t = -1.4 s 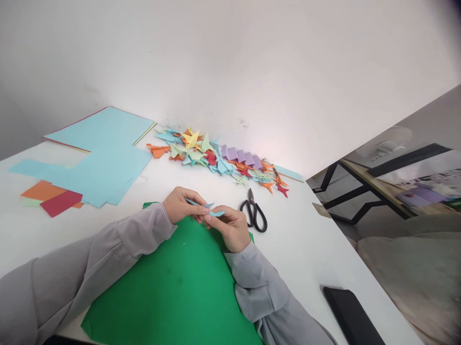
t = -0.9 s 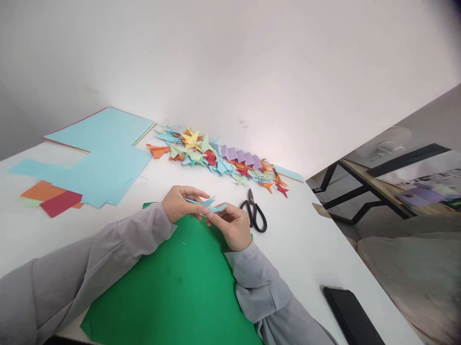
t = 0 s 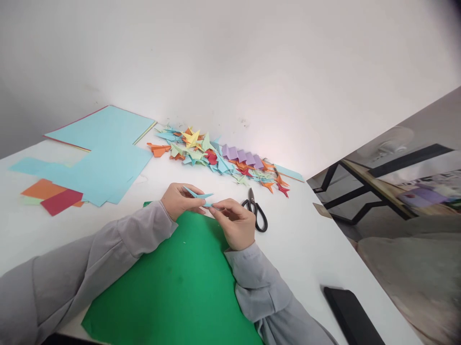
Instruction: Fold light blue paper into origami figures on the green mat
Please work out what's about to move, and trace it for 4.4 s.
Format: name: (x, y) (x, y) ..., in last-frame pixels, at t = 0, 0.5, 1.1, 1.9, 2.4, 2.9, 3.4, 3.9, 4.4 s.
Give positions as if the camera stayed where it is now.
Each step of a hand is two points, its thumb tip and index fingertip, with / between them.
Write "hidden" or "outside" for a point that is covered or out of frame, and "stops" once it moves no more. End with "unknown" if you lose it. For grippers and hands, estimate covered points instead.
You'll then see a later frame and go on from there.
left hand: (213, 205)/(204, 197) (212, 201)/(203, 195) (214, 208)/(208, 202) (212, 210)/(210, 204) (210, 202)/(207, 198) (211, 207)/(208, 201) stops
right hand: (211, 208)/(212, 208) (222, 205)/(216, 203) (217, 207)/(219, 207) (213, 207)/(213, 215) (223, 201)/(224, 203) (212, 208)/(214, 205) (210, 209)/(213, 205) stops

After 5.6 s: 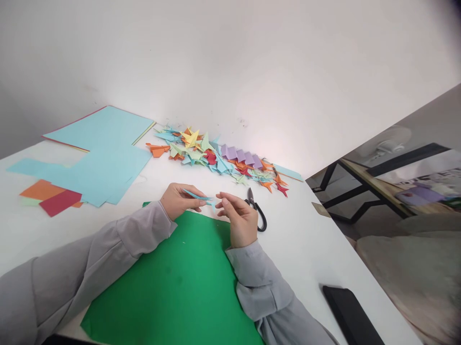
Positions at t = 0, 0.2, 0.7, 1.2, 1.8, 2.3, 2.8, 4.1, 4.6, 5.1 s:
light blue origami figure: (200, 198) (200, 197) (202, 200) (200, 196) (204, 202) (200, 197) (200, 201) (203, 206) (206, 206) (207, 199)
left hand: (212, 204)/(207, 200) (212, 204)/(207, 198) (212, 207)/(207, 201) (210, 201)/(206, 196) (212, 208)/(209, 202) (210, 203)/(204, 197) (213, 211)/(209, 205) (208, 207)/(211, 210) (210, 190)/(205, 207) (210, 198)/(207, 199)
right hand: (222, 199)/(220, 195) (222, 198)/(220, 196) (221, 198)/(222, 202) (211, 206)/(212, 206) (217, 201)/(216, 204) (228, 196)/(225, 200) (209, 208)/(213, 201) (214, 207)/(210, 209) (220, 213)/(211, 211) (215, 204)/(216, 208)

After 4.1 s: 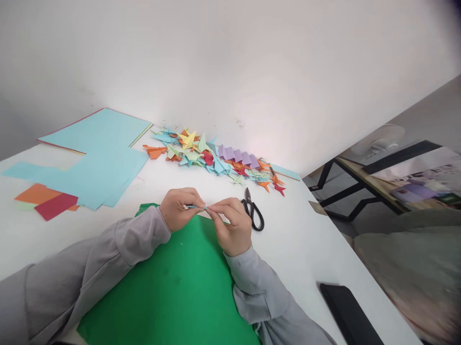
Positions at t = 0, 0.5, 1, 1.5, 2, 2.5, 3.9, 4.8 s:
left hand: (205, 208)/(208, 211) (206, 192)/(202, 208) (206, 200)/(204, 200) (210, 203)/(206, 206) (213, 210)/(201, 211) (212, 217)/(207, 205) (209, 206)/(205, 208) (210, 211)/(210, 202)

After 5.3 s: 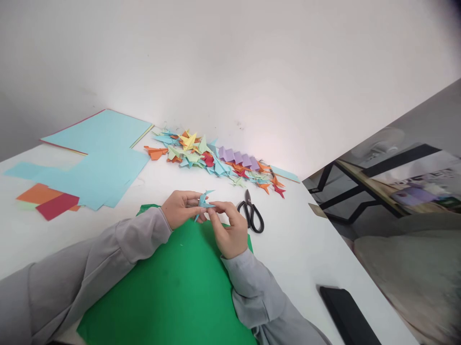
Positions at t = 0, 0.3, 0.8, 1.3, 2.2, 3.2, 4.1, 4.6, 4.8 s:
light blue origami figure: (204, 203) (204, 202) (207, 202) (205, 203) (197, 192) (188, 183) stops
black scissors: (250, 211) (250, 211) (250, 211) (250, 211) (244, 206) (216, 216) (211, 228) stops
left hand: (211, 212)/(213, 203) (211, 211)/(213, 202) (206, 209)/(213, 202) (201, 205)/(210, 197) (193, 195)/(202, 185) (186, 186)/(192, 176) (188, 186)/(195, 178) stops
right hand: (212, 210)/(209, 205) (214, 209)/(210, 207) (215, 212)/(209, 210) (212, 213)/(207, 210) (245, 214)/(243, 202) (223, 207)/(202, 203) (205, 219)/(193, 212) (203, 215)/(192, 212) (203, 215)/(192, 212)

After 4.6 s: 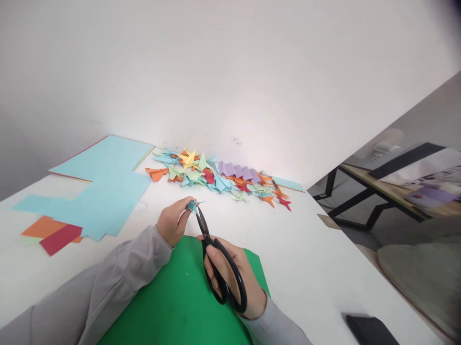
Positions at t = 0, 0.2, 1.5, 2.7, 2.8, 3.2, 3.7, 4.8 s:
right hand: (207, 243)/(195, 237) (206, 243)/(196, 238) (207, 243)/(195, 240) (207, 243)/(196, 244) (206, 243)/(196, 244) (199, 251)/(197, 245) (205, 241)/(197, 252) (208, 239)/(197, 252)

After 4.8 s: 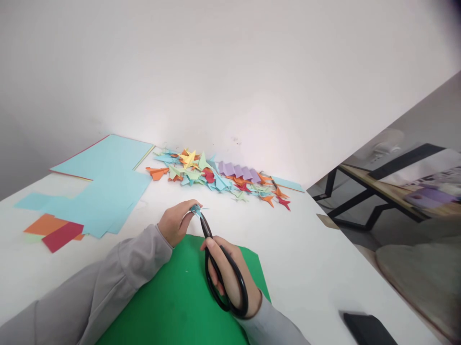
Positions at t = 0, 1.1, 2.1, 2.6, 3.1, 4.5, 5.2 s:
light blue origami figure: (196, 209) (193, 205) (198, 208) (198, 208) (198, 208) (197, 208) (184, 197)
black scissors: (216, 259) (211, 259) (210, 258) (210, 258) (210, 258) (210, 259) (235, 221)
left hand: (193, 211)/(202, 206) (193, 212)/(199, 204) (191, 212)/(202, 202) (191, 211)/(202, 201) (190, 211)/(203, 200) (190, 211)/(203, 200) (189, 201)/(189, 193)
right hand: (207, 237)/(197, 250) (212, 242)/(193, 244) (205, 243)/(193, 246) (204, 242)/(193, 250) (206, 242)/(193, 254) (205, 242)/(198, 264) (235, 227)/(238, 215)

